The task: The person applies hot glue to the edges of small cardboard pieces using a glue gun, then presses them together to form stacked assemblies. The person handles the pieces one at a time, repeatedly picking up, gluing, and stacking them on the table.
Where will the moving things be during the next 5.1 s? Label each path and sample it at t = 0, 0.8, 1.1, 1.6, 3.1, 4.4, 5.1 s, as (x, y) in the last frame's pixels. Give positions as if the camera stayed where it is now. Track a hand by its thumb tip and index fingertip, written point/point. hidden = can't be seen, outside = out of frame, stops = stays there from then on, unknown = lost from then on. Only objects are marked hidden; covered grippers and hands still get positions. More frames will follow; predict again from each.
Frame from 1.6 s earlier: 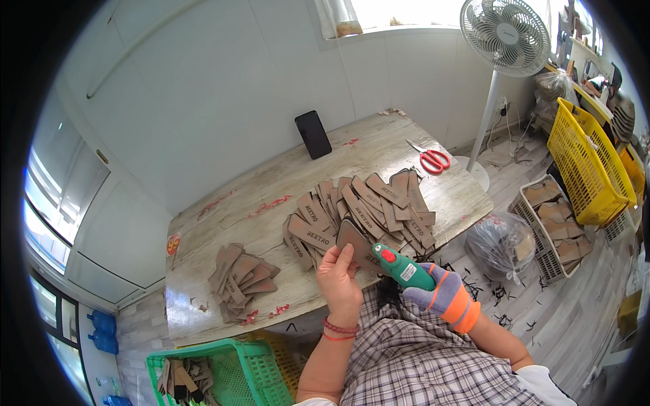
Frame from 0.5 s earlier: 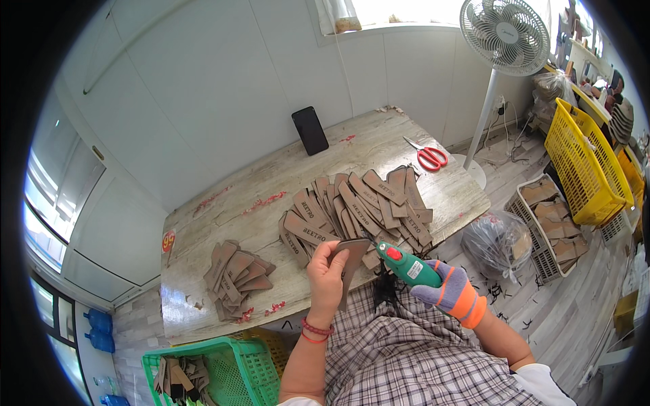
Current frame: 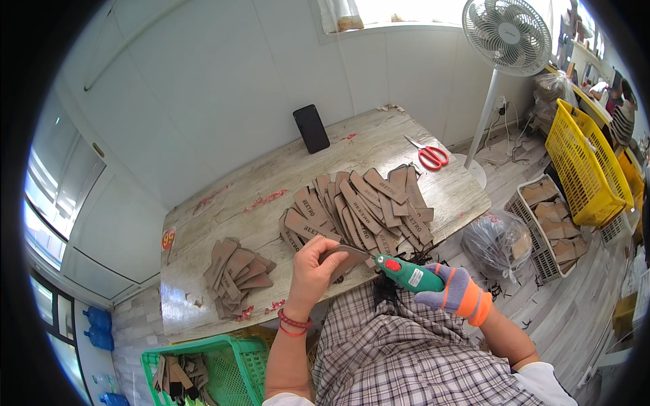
green handheld power tool: (409, 274) (401, 277) (409, 275) (401, 267) (413, 259) (406, 278) (411, 271)
brown printed strip: (346, 260) (324, 268) (227, 260) (227, 260) (227, 260) (227, 260) hidden
brown printed strip: (307, 227) (307, 227) (307, 227) (314, 222) (366, 266) (347, 265) (215, 254)
left hand: (344, 254)/(340, 253) (317, 263)/(314, 264) (260, 233)/(249, 233) (305, 220)/(301, 220) (359, 247)/(362, 246) (350, 263)/(345, 261) (230, 234)/(225, 232)
right hand: (416, 299)/(419, 274) (408, 303)/(411, 279) (412, 299)/(417, 277) (403, 291)/(408, 271) (414, 285)/(419, 265) (414, 304)/(415, 274) (414, 295)/(419, 275)

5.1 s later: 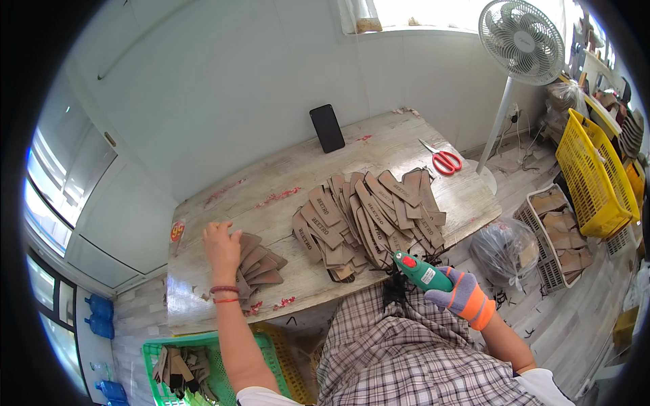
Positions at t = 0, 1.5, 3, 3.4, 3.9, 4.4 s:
green handheld power tool: (422, 273) (421, 259) (423, 273) (420, 278) (420, 270) (415, 275)
brown printed strip: (321, 227) (387, 248) (363, 256) (365, 262) (301, 255) (237, 259)
left hand: (243, 230)/(237, 228) (378, 244)/(379, 244) (361, 252)/(358, 252) (366, 263)/(363, 259) (296, 257)/(293, 256) (299, 222)/(290, 222)

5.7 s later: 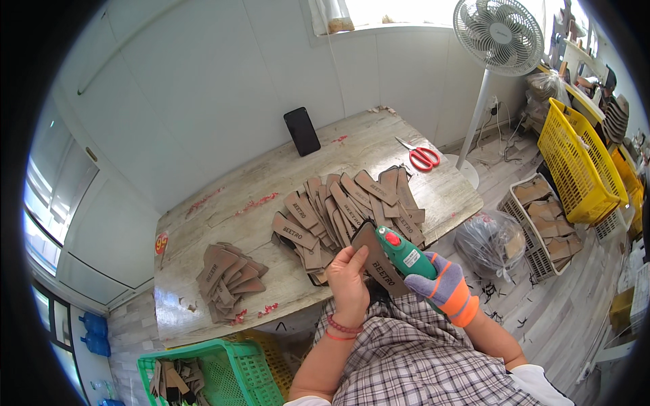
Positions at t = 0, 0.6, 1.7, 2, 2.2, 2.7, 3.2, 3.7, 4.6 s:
green handheld power tool: (406, 255) (405, 263) (396, 280) (389, 275) (402, 274) (395, 273) (388, 264) (399, 260) (402, 265)
brown printed strip: (379, 262) (344, 266) (339, 273) (335, 276) (230, 249) (207, 261) stops
brown printed strip: (295, 231) (295, 231) (295, 231) (295, 231) (295, 231) (293, 229) (337, 251) (364, 254) (343, 274)
left hand: (363, 249)/(363, 245) (341, 249)/(344, 246) (345, 272)/(342, 269) (332, 270)/(328, 268) (241, 242)/(235, 241) (277, 224)/(265, 222) (316, 238)/(317, 238) (351, 246)/(352, 246) (341, 252)/(342, 249)
right hand: (406, 280)/(411, 262) (407, 291)/(411, 267) (404, 305)/(405, 277) (399, 300)/(401, 275) (405, 298)/(409, 275) (398, 297)/(403, 278) (389, 290)/(396, 270) (398, 286)/(405, 265) (404, 292)/(408, 268)

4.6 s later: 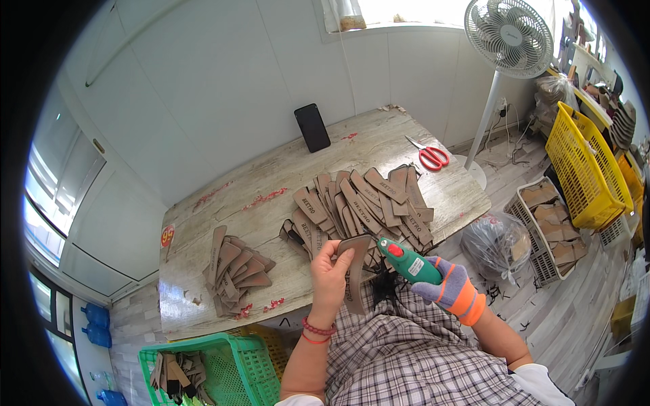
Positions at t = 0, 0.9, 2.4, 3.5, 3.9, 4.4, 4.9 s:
green handheld power tool: (410, 263) (407, 277) (396, 276) (409, 256) (412, 257) (411, 263) (409, 271)
brown printed strip: (352, 270) (340, 265) (213, 253) stops
brown printed strip: (310, 205) (310, 205) (302, 219) (373, 244) (376, 266) (351, 267) (343, 257)
left hand: (351, 249)/(352, 245) (345, 262)/(341, 258) (297, 221)/(290, 217) (363, 241)/(365, 241) (362, 250)/(366, 246) (344, 247)/(348, 245) (337, 253)/(336, 252)
right hand: (412, 289)/(416, 266) (415, 302)/(417, 275) (401, 298)/(406, 278) (408, 282)/(414, 262) (412, 284)/(417, 263) (412, 291)/(415, 266) (414, 298)/(415, 273)

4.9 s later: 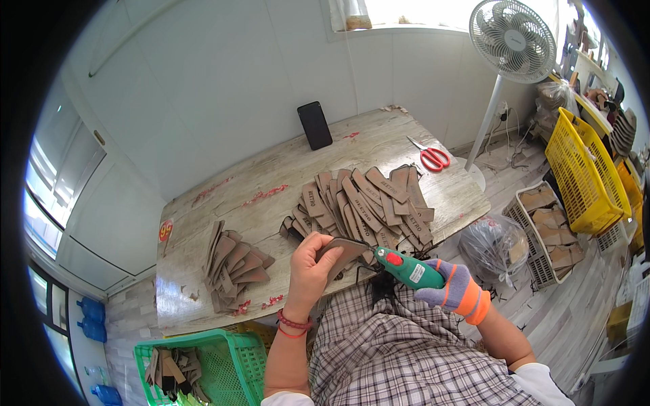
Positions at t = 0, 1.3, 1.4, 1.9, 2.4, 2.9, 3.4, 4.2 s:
green handheld power tool: (410, 269) (412, 268) (408, 269) (395, 272) (394, 269) (403, 267) (407, 263) (409, 263)
brown printed strip: (344, 254) (294, 219) (276, 224) (319, 241) (329, 242) (214, 245) stops
brown printed strip: (314, 200) (314, 200) (314, 200) (314, 200) (314, 200) (314, 200) (301, 181) (370, 237)
left hand: (339, 249)/(338, 249) (275, 229)/(275, 227) (281, 252)/(283, 248) (342, 257)/(342, 251) (352, 260)/(352, 255) (286, 212)/(285, 218) (296, 188)/(293, 185) (358, 236)/(353, 237)
right hand: (415, 296)/(416, 271) (413, 294)/(415, 273) (411, 294)/(414, 274) (398, 296)/(404, 277) (396, 294)/(403, 275) (405, 290)/(411, 273) (407, 287)/(415, 271) (408, 287)/(416, 269)

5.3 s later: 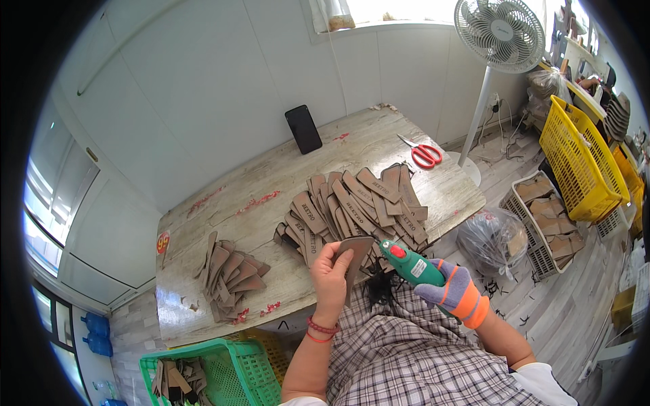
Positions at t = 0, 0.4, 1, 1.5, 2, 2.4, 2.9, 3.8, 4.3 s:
green handheld power tool: (412, 265) (409, 273) (403, 278) (402, 278) (404, 280) (400, 272) (399, 261) (413, 253) (417, 254)
brown printed strip: (352, 261) (345, 260) (351, 271) (211, 260) (212, 267) stops
brown printed strip: hidden hidden hidden hidden (309, 212) (310, 207) (302, 208) (375, 238) (371, 260)
left hand: (349, 250)/(351, 246) (340, 254)/(340, 254) (351, 268)/(349, 266) (210, 247)/(207, 250) (303, 206)/(289, 201) (300, 207)/(295, 192) (295, 199)/(292, 195) (369, 237)/(368, 236) (363, 245)/(366, 238)
right hand: (414, 292)/(418, 271) (414, 299)/(417, 277) (412, 303)/(413, 276) (410, 303)/(411, 282) (408, 304)/(413, 285) (404, 296)/(408, 277) (400, 287)/(406, 268) (411, 278)/(418, 260) (418, 281)/(422, 261)

